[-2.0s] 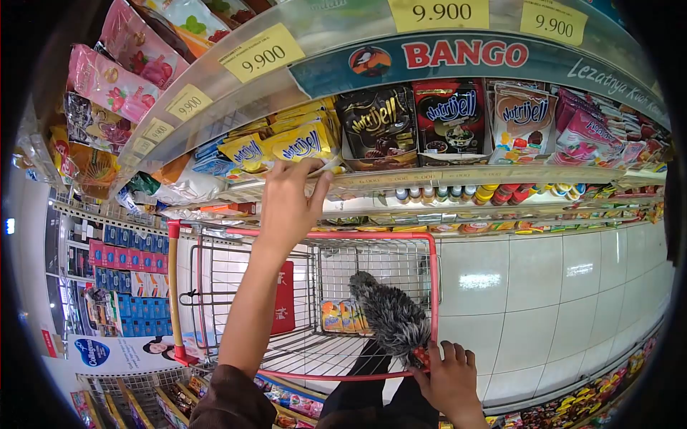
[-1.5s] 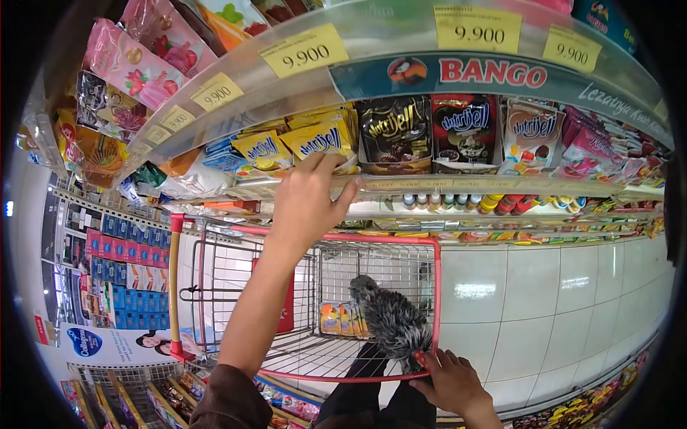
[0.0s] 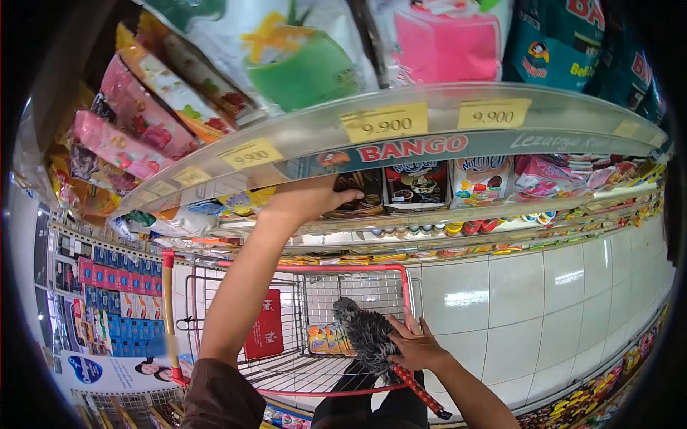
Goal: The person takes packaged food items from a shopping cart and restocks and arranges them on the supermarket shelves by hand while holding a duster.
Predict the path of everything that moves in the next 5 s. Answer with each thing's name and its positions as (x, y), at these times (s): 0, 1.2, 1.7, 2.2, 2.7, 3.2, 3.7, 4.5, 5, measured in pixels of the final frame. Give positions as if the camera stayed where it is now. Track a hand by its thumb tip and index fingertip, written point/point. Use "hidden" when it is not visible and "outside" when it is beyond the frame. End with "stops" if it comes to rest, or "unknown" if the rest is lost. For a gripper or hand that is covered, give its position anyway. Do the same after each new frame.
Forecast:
yellow Nutrijell packet: (238, 203) (238, 203) (238, 203) (238, 203) (259, 205) (209, 236) (272, 213) hidden hidden
left hand: (360, 198)/(339, 167) (304, 232)/(288, 179) (238, 219)/(224, 180) (223, 225)/(215, 216) (248, 209)/(247, 187) (207, 253)/(205, 235) (267, 233)/(257, 202) (352, 123)/(347, 109) (235, 227)/(221, 207)
right hand: (389, 361)/(392, 337) (382, 348)/(380, 332) (376, 357)/(367, 341) (392, 367)/(388, 359) (394, 365)/(389, 357) (374, 354)/(370, 349) (367, 354)/(364, 349) (396, 364)/(393, 359) (353, 348)/(351, 342)

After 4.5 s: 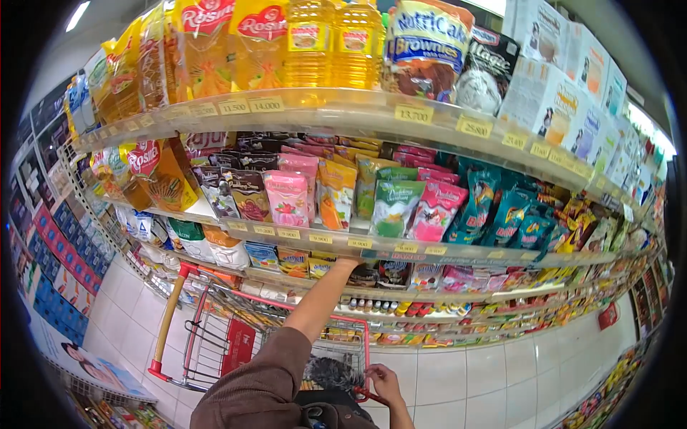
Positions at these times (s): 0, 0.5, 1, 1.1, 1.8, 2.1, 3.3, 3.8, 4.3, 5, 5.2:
left hand: (378, 239)/(373, 231) (300, 270)/(294, 256) (293, 273)/(288, 257) (292, 272)/(287, 256) (291, 276)/(285, 259) (293, 274)/(286, 257) (356, 288)/(354, 276) (365, 293)/(363, 279) (349, 260)/(346, 253) (358, 259)/(351, 244) (360, 255)/(355, 240)
right hand: (370, 372)/(368, 370) (352, 352)/(350, 350) (313, 259)/(312, 245) (309, 254)/(313, 241) (304, 248)/(310, 239) (313, 250)/(319, 241) (384, 256)/(388, 250) (371, 256)/(375, 249) (380, 268)/(388, 253) (386, 253)/(386, 245) (385, 251)/(388, 244)

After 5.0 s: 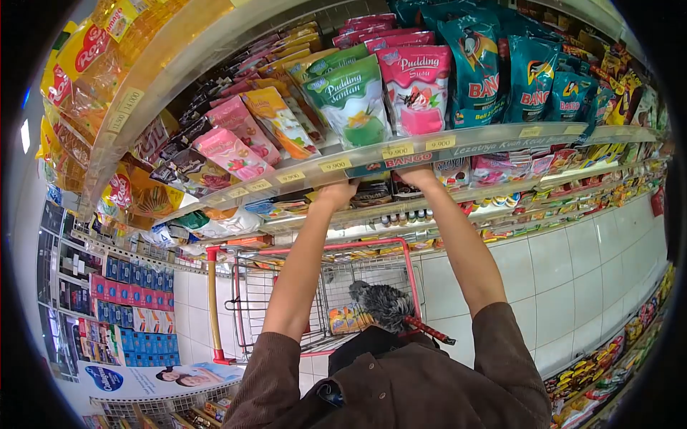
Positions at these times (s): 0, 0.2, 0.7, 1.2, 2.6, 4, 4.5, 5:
grey fluffy duster with red handle: (388, 306) (388, 306) (388, 306) (388, 306) (389, 307) (497, 341) (439, 411) (460, 391)
stack of orange Nutrijell packets: (348, 320) (348, 320) (348, 320) (348, 320) (348, 320) (351, 317) (356, 316) (361, 312)
left hand: (359, 176)/(348, 162) (359, 171)/(348, 156) (360, 180)/(351, 163) (359, 174)/(351, 156) (381, 174)/(370, 150) (340, 321)/(339, 313) (347, 315)/(332, 304) (364, 313)/(345, 301)
right hand: (391, 158)/(389, 149) (389, 157)/(391, 146) (384, 156)/(389, 147) (384, 140)/(389, 131) (429, 339)/(430, 335) (444, 407)/(442, 414) (414, 427)/outside (434, 425)/outside

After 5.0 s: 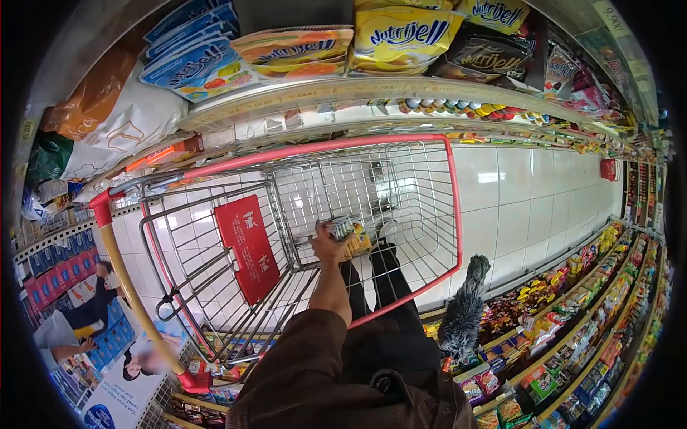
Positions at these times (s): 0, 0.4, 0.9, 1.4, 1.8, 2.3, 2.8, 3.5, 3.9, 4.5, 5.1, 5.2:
grey fluffy duster with red handle: (465, 316) (466, 309) (475, 305) (485, 297) (508, 243) (512, 224) (509, 219) (272, 360) (250, 361) (368, 343) (385, 330) (422, 298)
stack of orange Nutrijell packets: (348, 236) (349, 235) (354, 237) (349, 239) (386, 235) (358, 235) (368, 248) (367, 288) (366, 316) (208, 287) (234, 277) (233, 257)
left hand: (353, 237)/(319, 221) (356, 234)/(326, 221) (362, 229)/(326, 220) (348, 230)/(332, 221) (386, 221)/(400, 223) (377, 233)/(346, 213) (368, 226)/(378, 235) (382, 309)/(379, 270) (330, 323)/(370, 288) (199, 308)/(215, 267) (182, 293)/(199, 257) (187, 277)/(212, 250)
right hand: (460, 363)/(460, 371) (466, 361)/(468, 368) (471, 363)/(473, 369) (465, 360)/(467, 366) (478, 320)/(481, 323) (483, 302)/(485, 311) (484, 307)/(487, 316) (480, 351)/(488, 331) (490, 372)/(497, 337) (488, 353)/(493, 338) (496, 346)/(501, 334) (501, 340)/(507, 328)

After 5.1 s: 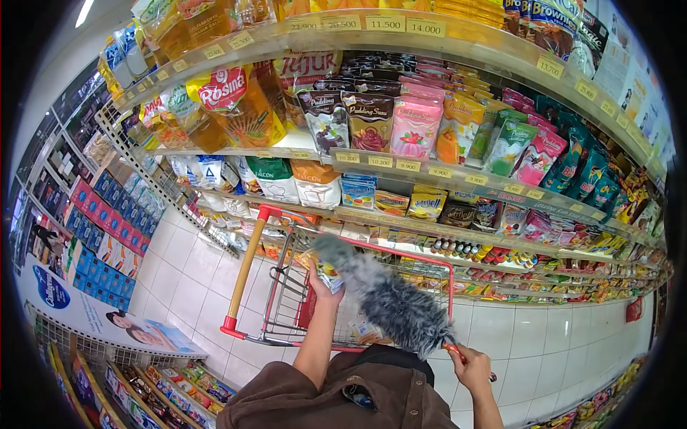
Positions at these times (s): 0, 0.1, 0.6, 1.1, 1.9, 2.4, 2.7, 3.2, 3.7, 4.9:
grey fluffy duster with red handle: (392, 302) (411, 292) (414, 299) (432, 283) (443, 285) (461, 325) (461, 328) (460, 320) (456, 316) (400, 296)
stack of orange Nutrijell packets: (327, 275) (333, 266) (354, 260) (347, 260) (351, 250) (379, 209) (391, 195) (393, 199) (394, 196) (341, 263)
left hand: (307, 259)/(328, 250) (315, 256)/(333, 252) (336, 251)/(350, 250) (312, 264)/(338, 245) (323, 252)/(346, 235) (372, 206)/(373, 201) (399, 186)/(367, 188) (410, 203)/(372, 190) (407, 210)/(377, 189) (325, 239)/(351, 233)
right hand: (454, 351)/(459, 347) (459, 351)/(464, 347) (455, 356)/(458, 354) (476, 350)/(482, 345) (483, 362)/(488, 364) (467, 394)/(469, 393) (463, 394)/(463, 393) (464, 387)/(465, 384) (461, 383)/(460, 381) (455, 354)/(459, 352)

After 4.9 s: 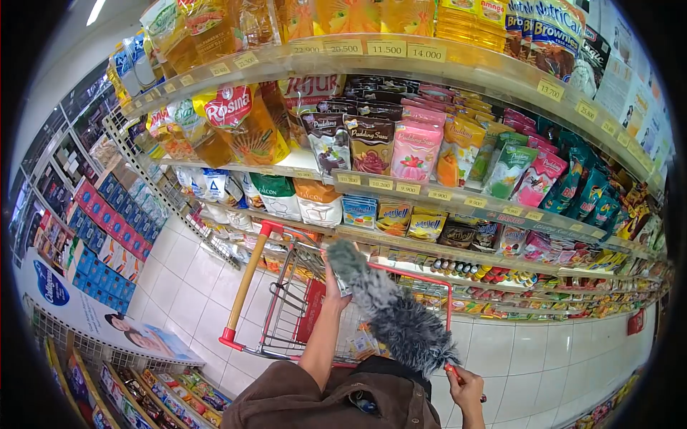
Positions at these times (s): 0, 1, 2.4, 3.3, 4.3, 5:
grey fluffy duster with red handle: (397, 315) (416, 311) (449, 310) (451, 325) (441, 313) (403, 316)
stack of orange Nutrijell packets: (340, 281) (368, 275) (364, 261) (394, 230) (382, 243) (348, 276)
left hand: (325, 257)/(351, 252) (349, 268)/(365, 267) (351, 263)/(364, 252) (394, 226)/(396, 220) (366, 230)/(390, 228) (328, 251)/(358, 244)
right hand: (450, 372)/(454, 370) (452, 377)/(455, 376) (472, 386)/(478, 383) (463, 396)/(465, 394) (454, 385)/(455, 384) (453, 379)/(459, 375)

